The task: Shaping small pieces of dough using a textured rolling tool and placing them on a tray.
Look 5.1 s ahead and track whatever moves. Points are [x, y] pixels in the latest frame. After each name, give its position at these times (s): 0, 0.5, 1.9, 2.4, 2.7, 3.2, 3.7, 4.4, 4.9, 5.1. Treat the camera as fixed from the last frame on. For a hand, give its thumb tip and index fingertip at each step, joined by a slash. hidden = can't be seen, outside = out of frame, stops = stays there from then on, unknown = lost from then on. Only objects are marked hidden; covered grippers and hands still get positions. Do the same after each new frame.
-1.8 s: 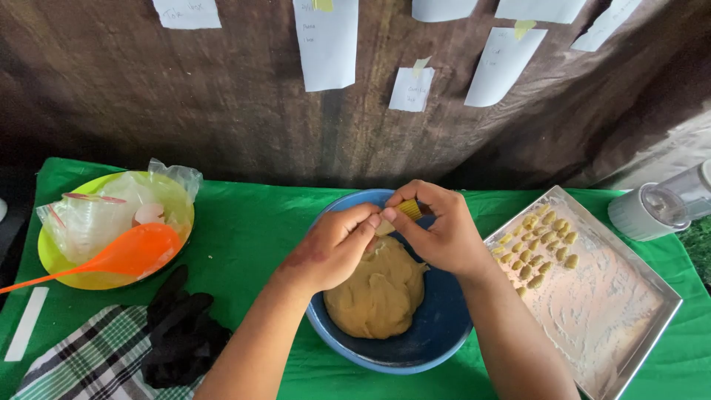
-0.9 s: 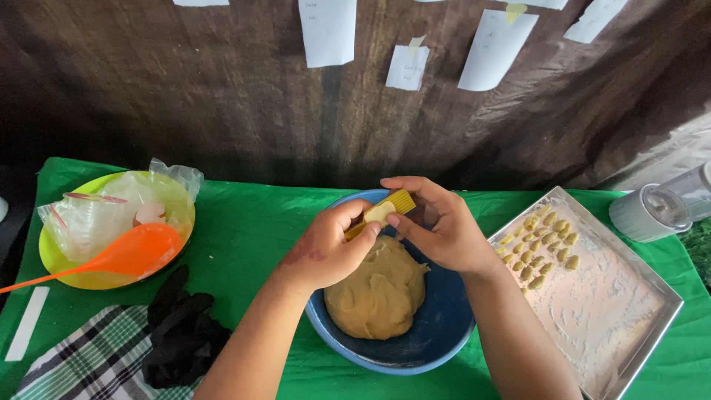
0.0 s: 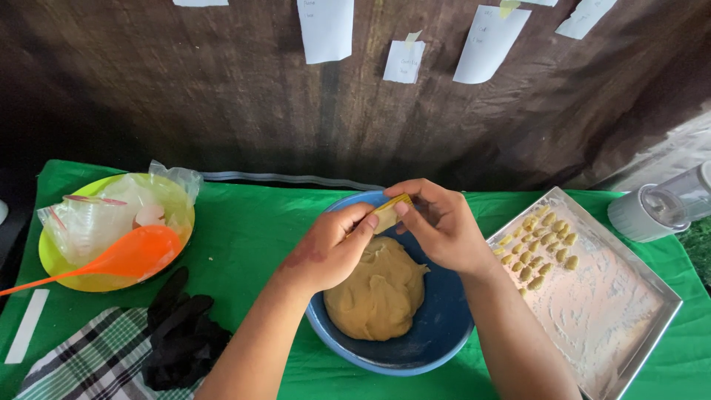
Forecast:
right hand: [397, 206]/[387, 194] [392, 212]/[387, 205] [396, 212]/[385, 197] [395, 216]/[381, 190] [393, 220]/[383, 189] [398, 217]/[382, 186] [400, 213]/[384, 192] [396, 213]/[386, 205] [394, 217]/[387, 216] [398, 207]/[386, 206]

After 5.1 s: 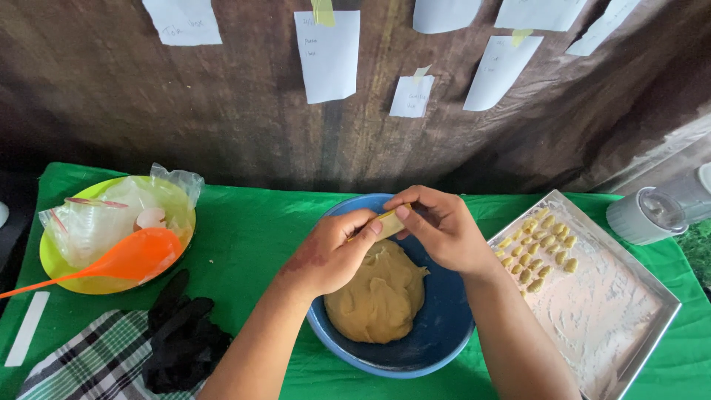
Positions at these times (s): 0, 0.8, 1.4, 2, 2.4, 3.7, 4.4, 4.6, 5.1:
left hand: [376, 225]/[378, 244] [372, 220]/[374, 245] [373, 220]/[369, 246] [372, 223]/[376, 245] [373, 230]/[377, 246] [380, 240]/[387, 238] [373, 230]/[384, 239] [376, 231]/[385, 238] [371, 227]/[383, 235]
right hand: [397, 210]/[386, 209] [399, 224]/[383, 197] [395, 221]/[382, 191] [386, 226]/[382, 184] [378, 234]/[380, 181] [385, 225]/[382, 191] [389, 222]/[385, 195] [396, 216]/[384, 191] [403, 208]/[385, 183]

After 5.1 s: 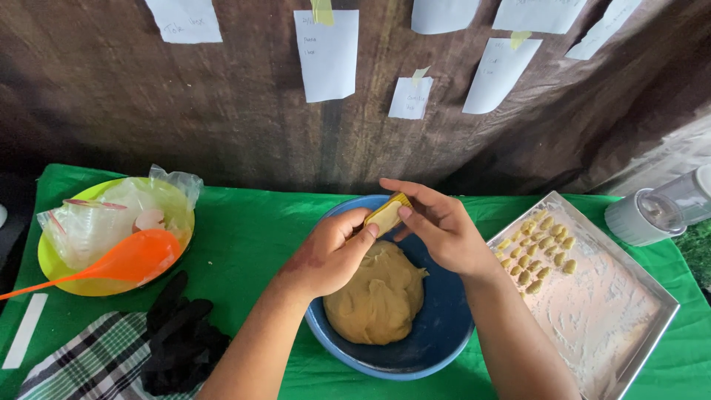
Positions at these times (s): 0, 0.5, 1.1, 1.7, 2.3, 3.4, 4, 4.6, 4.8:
left hand: [371, 227]/[382, 236] [370, 227]/[380, 235] [370, 229]/[378, 241] [371, 225]/[381, 241] [372, 228]/[377, 245] [365, 226]/[377, 248] [373, 233]/[379, 255] [372, 240]/[389, 250] [369, 240]/[389, 251]
right hand: [403, 209]/[384, 183] [399, 215]/[383, 183] [397, 220]/[383, 182] [399, 223]/[383, 187] [397, 213]/[381, 190] [409, 199]/[391, 199] [395, 210]/[393, 204] [378, 232]/[384, 206] [380, 233]/[384, 205]

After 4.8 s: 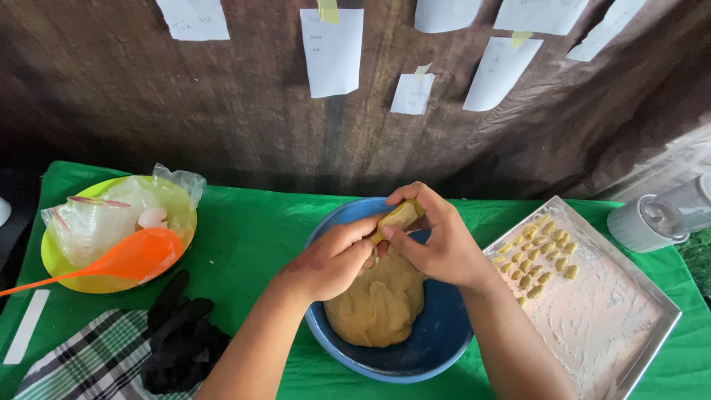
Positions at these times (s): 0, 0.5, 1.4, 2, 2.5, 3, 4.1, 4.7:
left hand: [372, 242]/[392, 253] [372, 230]/[395, 242] [369, 228]/[393, 244] [368, 229]/[395, 244] [368, 236]/[384, 254] [373, 237]/[393, 253] [364, 250]/[401, 223] [364, 252]/[399, 229]
right hand: [382, 235]/[387, 207] [383, 240]/[389, 191] [398, 222]/[394, 183] [407, 215]/[394, 181] [405, 207]/[395, 203] [396, 216]/[397, 205] [378, 236]/[393, 168] [379, 241]/[390, 174]

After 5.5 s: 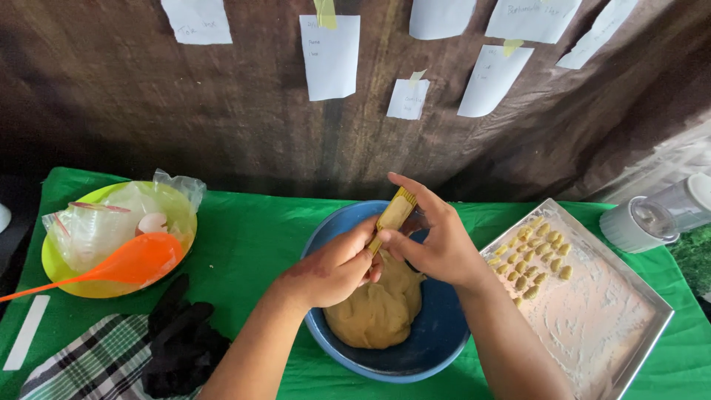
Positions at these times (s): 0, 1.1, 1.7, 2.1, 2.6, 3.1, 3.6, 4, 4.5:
right hand: [376, 239]/[388, 179] [384, 233]/[388, 174] [396, 220]/[389, 175] [396, 216]/[388, 181] [410, 205]/[391, 177] [409, 208]/[395, 175] [398, 215]/[393, 176] [407, 204]/[393, 177] [404, 201]/[404, 170]

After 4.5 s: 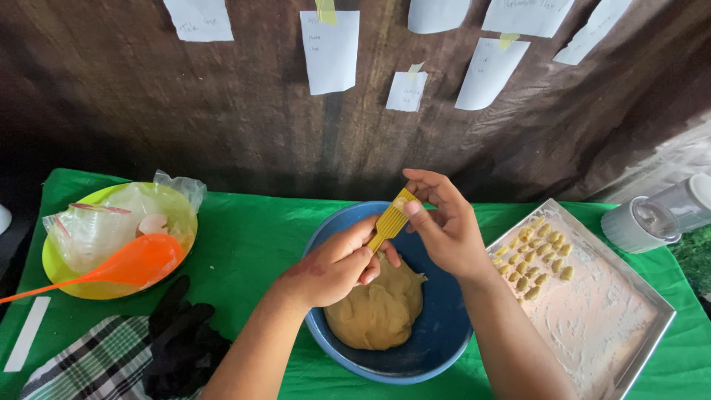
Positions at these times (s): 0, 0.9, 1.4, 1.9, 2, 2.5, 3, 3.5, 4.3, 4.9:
yellow ridged dough paddle: [396, 214] [395, 213] [394, 213] [395, 213] [395, 213] [397, 212] [399, 214] [401, 213] [401, 213] [390, 196]
small piece of dough: [403, 203] [406, 202] [409, 197] [411, 194] [413, 192] [418, 184] [557, 159] [587, 251] [573, 256] [581, 260]
left hand: [368, 252]/[399, 217] [369, 251]/[405, 226] [368, 249]/[404, 224] [369, 250]/[405, 229] [369, 251]/[404, 232] [367, 251]/[404, 226] [370, 248]/[404, 232] [370, 250]/[404, 221] [373, 251]/[407, 222] [373, 228]/[395, 211]
right hand: [406, 203]/[406, 171] [396, 214]/[413, 176] [399, 210]/[415, 180] [407, 200]/[416, 182] [407, 198]/[416, 182] [426, 187]/[420, 180] [577, 161]/[569, 157] [591, 253]/[593, 240] [582, 251]/[579, 247] [552, 205]/[546, 197]

